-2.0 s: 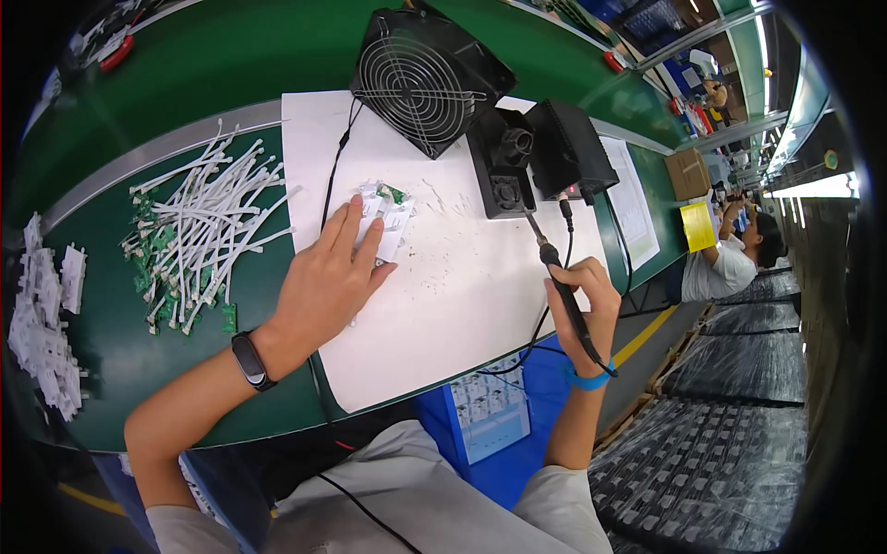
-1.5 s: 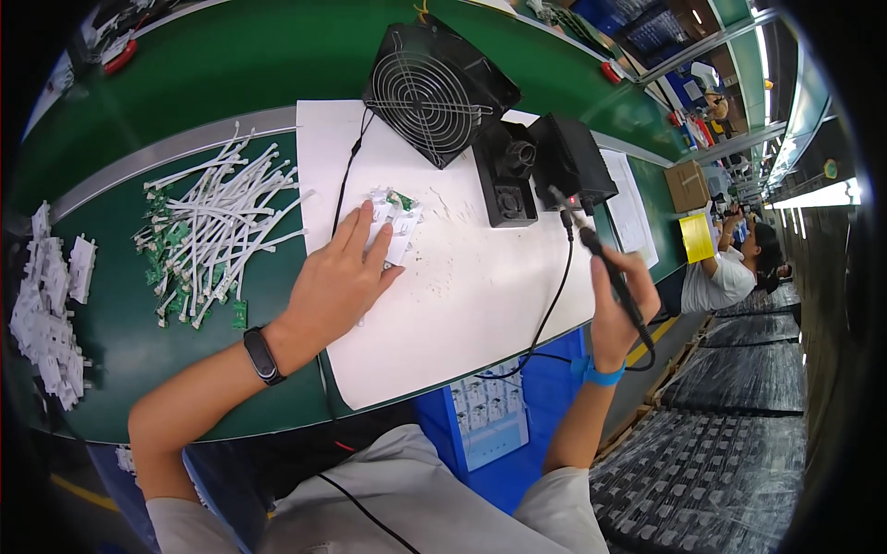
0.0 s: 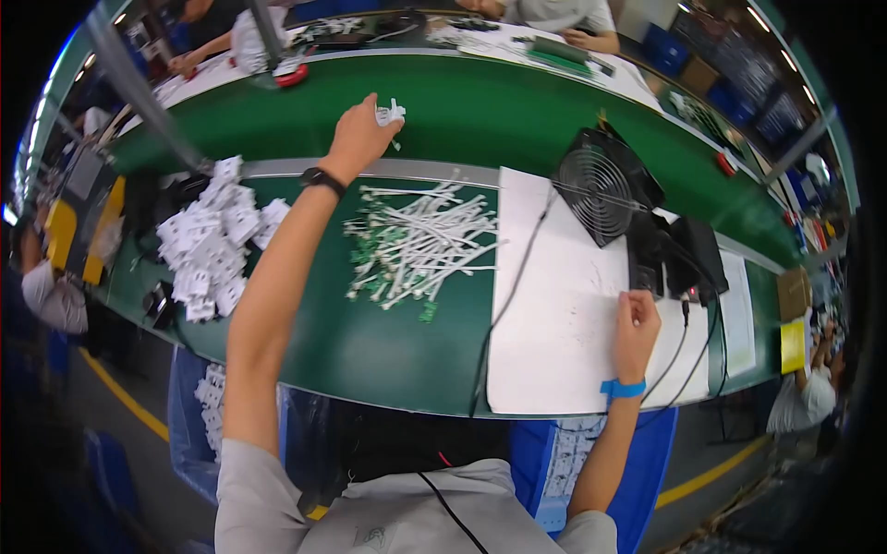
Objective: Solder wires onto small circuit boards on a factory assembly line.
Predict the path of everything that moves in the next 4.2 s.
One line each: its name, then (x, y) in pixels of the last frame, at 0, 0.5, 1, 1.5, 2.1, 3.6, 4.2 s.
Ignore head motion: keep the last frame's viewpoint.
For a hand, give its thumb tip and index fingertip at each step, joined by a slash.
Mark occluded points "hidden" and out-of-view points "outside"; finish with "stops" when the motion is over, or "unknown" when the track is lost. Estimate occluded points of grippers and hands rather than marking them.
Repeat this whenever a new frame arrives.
white plastic housing with wired board: (388, 118) (253, 116) stops
white plastic housing: (273, 222) (286, 213) (284, 172) (456, 192) (471, 217) (494, 272) (532, 247)
small green circuit board with white wire: hidden hidden hidden (530, 229) (529, 247) (515, 254) (537, 232)
left hand: (394, 127)/(367, 101) (294, 229)/(281, 191) (285, 179)/(286, 138) (420, 215)/(432, 143) (475, 210)/(459, 186) (503, 263)/(497, 254) (534, 234)/(523, 231)
right hand: (623, 295)/(623, 300) (516, 322)/(515, 314) (420, 311)/(426, 307) (537, 235)/(530, 228) (533, 254)/(527, 247) (518, 263)/(516, 247) (560, 282)/(556, 273)

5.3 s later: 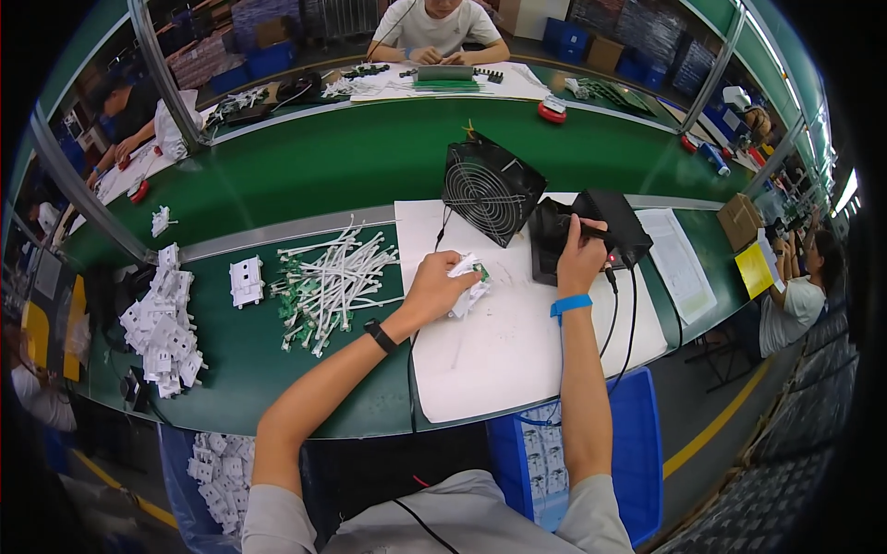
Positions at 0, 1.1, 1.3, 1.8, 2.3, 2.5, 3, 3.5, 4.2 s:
black soldering iron: (588, 230) (544, 266) (541, 264) (540, 264) (544, 271) stops
white plastic housing: (467, 284) (454, 267) stops
small green circuit board with white wire: (480, 271) (467, 262) (467, 263) (467, 264) (464, 269) stops
left hand: (477, 274)/(466, 278) (448, 286)/(458, 256) (443, 287)/(464, 263) (443, 287)/(464, 264) (436, 289)/(453, 269) (435, 289)/(450, 272) (435, 289)/(450, 272) (433, 288)/(460, 265) (432, 289)/(459, 267)
right hand: (574, 217)/(576, 224) (534, 257)/(541, 262) (532, 256)/(537, 263) (532, 255)/(537, 263) (533, 262)/(541, 271) (534, 263)/(542, 273) (523, 265)/(532, 274) stops

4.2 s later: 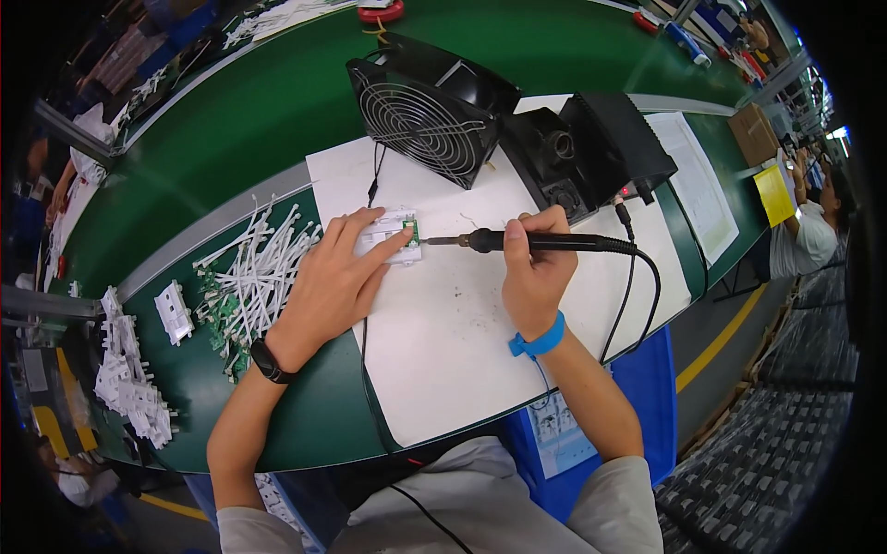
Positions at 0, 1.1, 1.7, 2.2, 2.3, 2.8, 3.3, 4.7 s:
black soldering iron: (529, 241) (555, 235) (559, 243) (524, 237) (521, 236) (528, 238) (521, 250) (525, 258)
right hand: (502, 220)/(516, 233) (530, 211)/(542, 222) (527, 220)/(545, 228) (489, 220)/(502, 227) (485, 220)/(500, 226) (501, 219)/(515, 228) (484, 235)/(504, 241) (486, 240)/(509, 246)

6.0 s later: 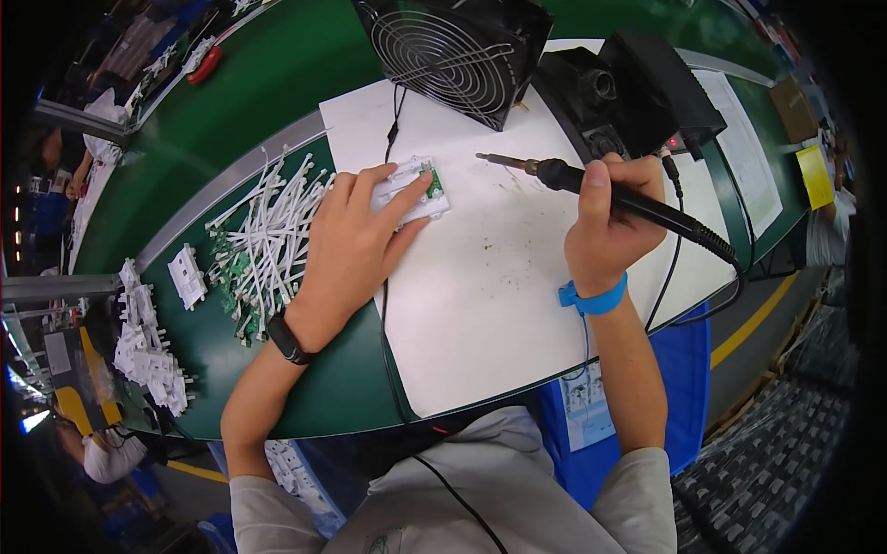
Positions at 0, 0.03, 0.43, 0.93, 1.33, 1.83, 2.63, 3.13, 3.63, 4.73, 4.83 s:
black soldering iron: (610, 193) (608, 191) (622, 182) (630, 184) (626, 182) (629, 183) (628, 181) (628, 179) (622, 182) (581, 195) (581, 191)
white plastic housing: (414, 191) (412, 190) (412, 183) (400, 163) (399, 160) (413, 189) (430, 207) (425, 208) (435, 211) (419, 197) (419, 196)
small green circuit board with white wire: (432, 183) (430, 181) (428, 161) (438, 149) hidden hidden (449, 180) (449, 182) (452, 187) (444, 187) (443, 187)
left hand: (409, 224)/(425, 179) (411, 224)/(424, 176) (404, 221)/(404, 160) (386, 208)/(397, 148) (359, 192)/(391, 157) (401, 253)/(395, 146) (412, 273)/(409, 161) (424, 249)/(426, 186) (436, 253)/(448, 194) (395, 238)/(411, 161) (394, 238)/(411, 160)
right hand: (577, 159)/(598, 176) (580, 158)/(599, 176) (619, 151)/(620, 168) stops

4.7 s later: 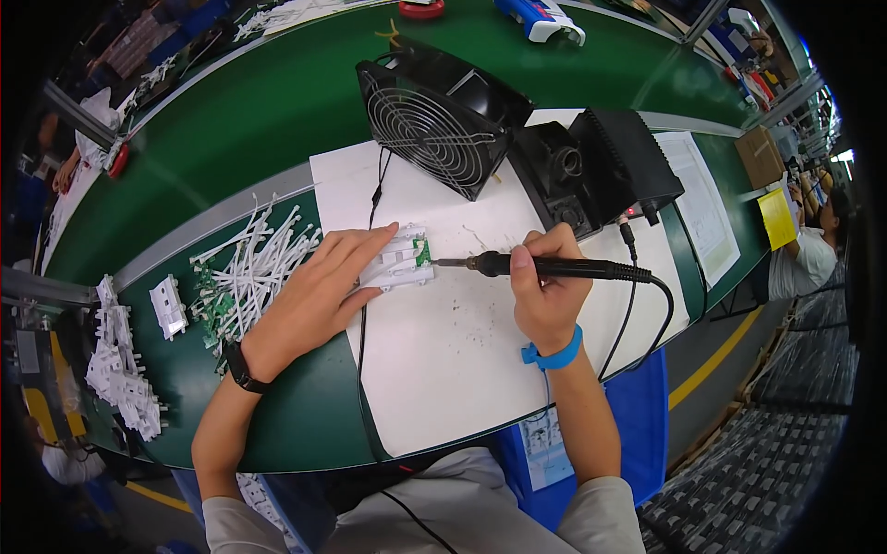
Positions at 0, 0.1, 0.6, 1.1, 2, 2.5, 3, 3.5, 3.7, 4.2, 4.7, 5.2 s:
black soldering iron: (543, 266) (542, 263) (574, 275) (535, 284) (535, 271) (553, 279) (548, 268) (548, 269) (576, 263) (651, 259) (571, 276) (552, 282)
white plastic housing: (399, 259) (399, 259) (428, 257) (439, 264) (441, 262) stops
small green circuit board with white wire: (421, 252) (421, 252) (445, 234) (448, 230) (448, 228) (449, 228) (449, 229) (449, 229) (449, 228) (451, 228) (462, 235) (463, 236)
left hand: (375, 295)/(395, 226) (374, 294)/(395, 225) (430, 301)/(427, 259) (451, 303)/(440, 263) stops
right hand: (505, 247)/(528, 259) (506, 244)/(529, 257) (553, 239)/(566, 254) (510, 241)/(532, 256) (515, 232)/(527, 248) (551, 230)/(563, 259) (546, 223)/(561, 251) (555, 227)/(563, 255) (591, 224)/(591, 251) (669, 230)/(662, 255) (593, 246)/(589, 261) (569, 252)/(576, 270)

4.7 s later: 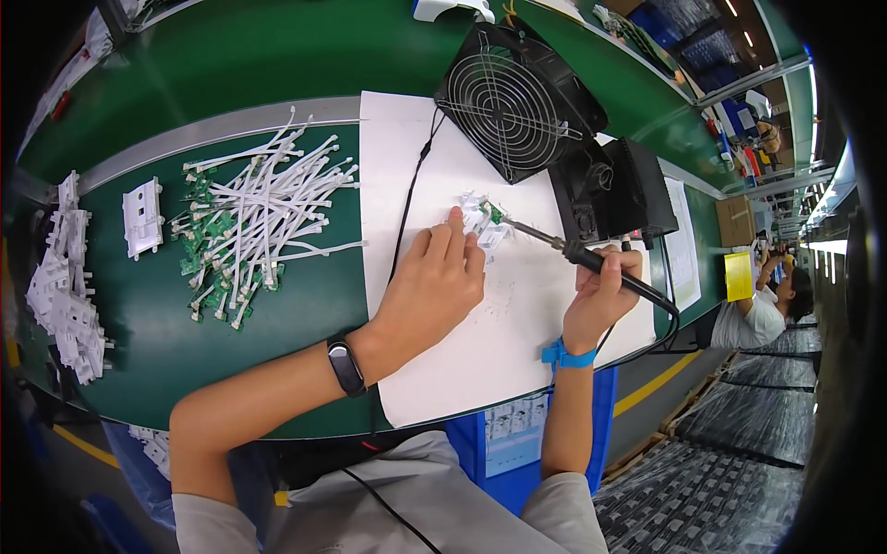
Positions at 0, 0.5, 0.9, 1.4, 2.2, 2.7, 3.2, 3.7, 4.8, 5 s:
black soldering iron: (604, 269) (592, 271) (592, 264) (651, 279) (636, 197) (642, 189) (624, 192) stops
white plastic housing: (478, 227) (479, 225) (477, 225) (485, 225) (482, 227) (464, 225) (41, 169) hidden hidden hidden
white plastic housing: (143, 217) (143, 217) (143, 217) (143, 217) (143, 217) (143, 217) (143, 217) (147, 207) (180, 254) (194, 256)
left hand: (463, 273)/(460, 235) (462, 274)/(461, 235) (463, 272)/(461, 235) (464, 274)/(462, 236) (466, 271)/(461, 232) (477, 267)/(463, 241) (200, 90)/(154, 72) (164, 217)/(121, 186) (202, 266)/(197, 238) (219, 263)/(216, 241)
right hand: (613, 251)/(604, 263) (593, 251)/(592, 268) (598, 246)/(593, 266) (667, 268)/(653, 279) (610, 179)/(615, 175) (627, 177)/(625, 174) (537, 267)/(524, 246) (208, 202)/(212, 192) (215, 258)/(224, 247) (218, 250)/(226, 238)

